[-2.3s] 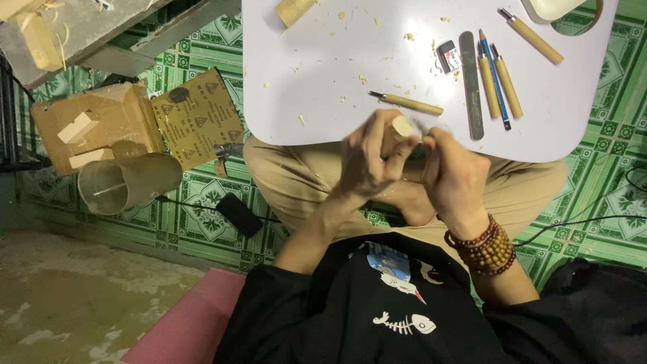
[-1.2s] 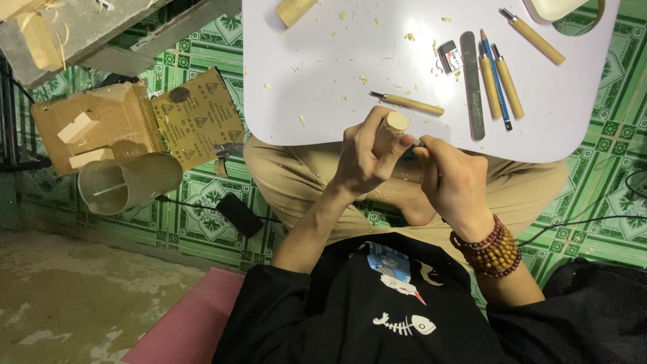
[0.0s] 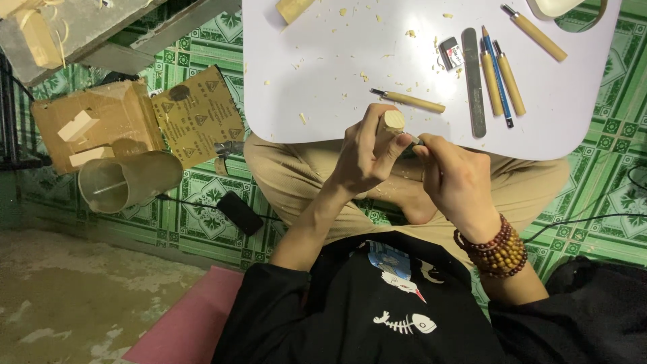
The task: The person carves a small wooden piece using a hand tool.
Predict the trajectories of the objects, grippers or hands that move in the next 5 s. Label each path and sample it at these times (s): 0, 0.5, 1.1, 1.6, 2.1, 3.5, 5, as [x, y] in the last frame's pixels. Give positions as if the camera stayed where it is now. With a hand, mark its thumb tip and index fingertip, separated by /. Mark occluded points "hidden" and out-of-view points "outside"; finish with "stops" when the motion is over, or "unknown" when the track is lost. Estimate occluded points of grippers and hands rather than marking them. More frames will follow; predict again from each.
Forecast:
dark-handled carving knife: [418, 143] [420, 131] [416, 138] [417, 135] [416, 137] [415, 134] [403, 137]
left hand: [407, 139]/[398, 118] [397, 137]/[399, 111] [407, 139]/[396, 117] [407, 138]/[399, 104] [406, 134]/[395, 117] [405, 129]/[393, 114] [391, 134]/[388, 114]

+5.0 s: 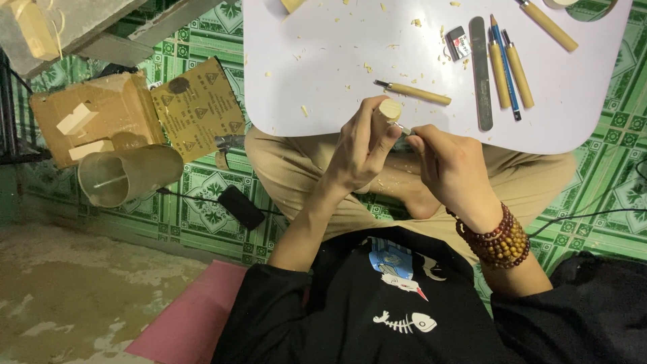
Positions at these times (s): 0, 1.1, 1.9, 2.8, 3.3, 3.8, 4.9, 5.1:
small faceted wooden block: [385, 116] [379, 106] [396, 104] [402, 117] [400, 118] [409, 127] [418, 120] [415, 123]
dark-handled carving knife: [407, 131] [418, 121] [404, 153] [381, 122] [383, 128] [386, 133] [393, 132] [396, 129]
left hand: [395, 128]/[392, 107] [387, 122]/[386, 97] [397, 129]/[411, 133] [378, 125]/[382, 123] [381, 131]/[383, 127] [381, 139]/[386, 133] [392, 140]/[392, 128] [392, 138]/[391, 127]
right hand: [416, 137]/[414, 145] [423, 130]/[401, 129] [392, 130]/[386, 104] [388, 133]/[389, 104] [396, 121]/[386, 114] [396, 132]/[393, 128] [404, 119]/[397, 124] [414, 126]/[398, 115]

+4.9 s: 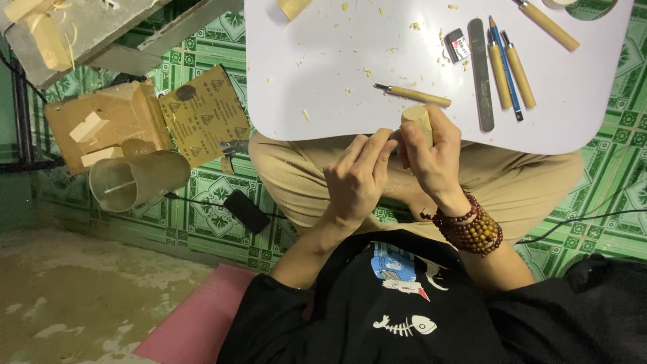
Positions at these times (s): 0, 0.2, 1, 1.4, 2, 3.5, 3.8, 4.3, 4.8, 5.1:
small faceted wooden block: [418, 123] [415, 126] [403, 129] [408, 115] [410, 111] [411, 124] [416, 121] [416, 123] stops
dark-handled carving knife: [393, 135] [395, 132] [386, 118] [389, 120] [386, 119] [385, 123] [387, 131] stops
left hand: [391, 143]/[392, 131] [392, 141]/[390, 131] [385, 126]/[385, 115] [390, 129]/[387, 121] [381, 128]/[381, 123] [379, 132]/[382, 126] [385, 139]/[388, 129] [387, 143]/[393, 133] [390, 142]/[389, 131] [385, 141]/[394, 127]
right hand: [404, 123]/[397, 128] [413, 129]/[398, 119] [395, 127]/[386, 139] [387, 120]/[392, 99] [396, 115]/[392, 108] [387, 127]/[397, 125] [396, 124]/[401, 117] [397, 130]/[401, 120] [397, 128]/[399, 131] [394, 137]/[396, 132]

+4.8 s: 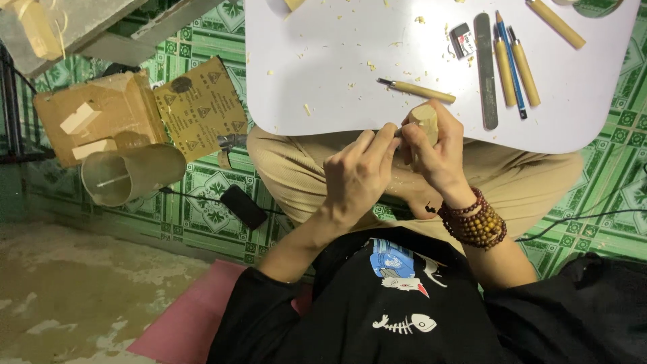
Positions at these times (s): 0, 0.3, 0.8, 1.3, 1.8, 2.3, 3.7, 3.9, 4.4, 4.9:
small faceted wooden block: [424, 123] [425, 124] [417, 127] [414, 133] [415, 124] [414, 124] stops
dark-handled carving knife: [398, 132] [398, 130] [396, 132] [381, 122] [393, 135] [390, 134] [386, 132] stops
left hand: [396, 139]/[395, 128] [392, 138]/[401, 123] [390, 142]/[394, 130] [370, 130]/[379, 115] [389, 144]/[392, 130] [386, 139]/[389, 127] [380, 140]/[384, 129] stops
right hand: [402, 125]/[404, 127] [400, 134]/[402, 128] [398, 134]/[397, 127] [389, 142]/[395, 141] [399, 130]/[398, 122] [394, 127]/[397, 128] [389, 129]/[395, 119] [391, 126]/[398, 128] [388, 129]/[396, 112] [389, 126]/[397, 125]

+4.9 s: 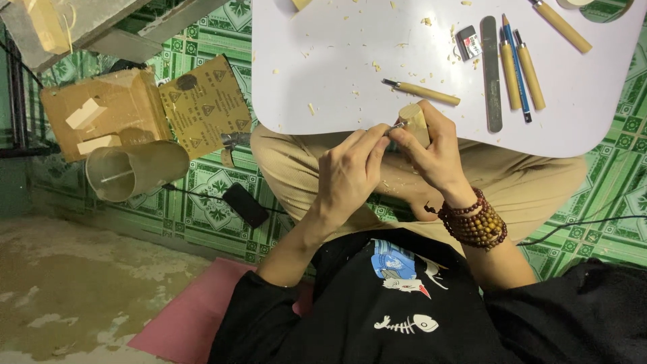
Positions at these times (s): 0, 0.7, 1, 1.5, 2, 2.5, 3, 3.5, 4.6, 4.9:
dark-handled carving knife: [390, 129] [395, 134] [394, 134] [388, 129] [392, 133] [391, 139] [392, 137] [395, 136] [400, 143] [399, 137]
left hand: [383, 140]/[390, 130] [388, 142]/[394, 134] [387, 143]/[393, 134] [383, 139]/[387, 129] [387, 143]/[391, 136] [387, 143]/[373, 158] [388, 144]/[370, 157] [386, 145]/[370, 161] [389, 152]/[376, 168] [388, 144]/[374, 165]
right hand: [393, 127]/[401, 127] [394, 132]/[398, 120] [393, 131]/[400, 120] [390, 127]/[396, 134] [397, 130]/[398, 119] [398, 132]/[399, 117] [397, 134]/[403, 121] [392, 137]/[404, 117] [398, 143]/[406, 116] [401, 140]/[399, 116]

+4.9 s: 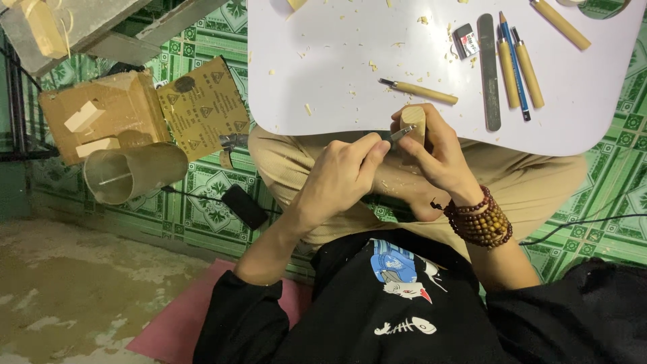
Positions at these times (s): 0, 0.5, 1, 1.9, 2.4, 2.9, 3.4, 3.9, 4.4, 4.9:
small faceted wooden block: [412, 124] [406, 122] [414, 119] [413, 122] [410, 127] [413, 131] [413, 132] [412, 134] [413, 125] [432, 152]
dark-handled carving knife: [395, 136] [390, 133] [393, 135] [389, 134] [388, 134] [394, 142] [393, 142] [391, 140] [378, 140] [383, 156]
left hand: [384, 144]/[371, 165] [381, 136]/[372, 158] [383, 142]/[369, 164] [383, 141]/[369, 162] [381, 145]/[367, 164] [385, 151]/[368, 169] [385, 152]/[369, 170] [382, 149]/[366, 168] [373, 143]/[370, 157] [377, 160]/[388, 162]
right hand: [398, 139]/[396, 115] [397, 132]/[391, 118] [398, 134]/[402, 111] [396, 130]/[400, 117] [390, 135]/[393, 126] [387, 144]/[397, 124] [388, 143]/[398, 128] [385, 141]/[395, 138] [400, 135]/[398, 113] [398, 169]/[402, 145]

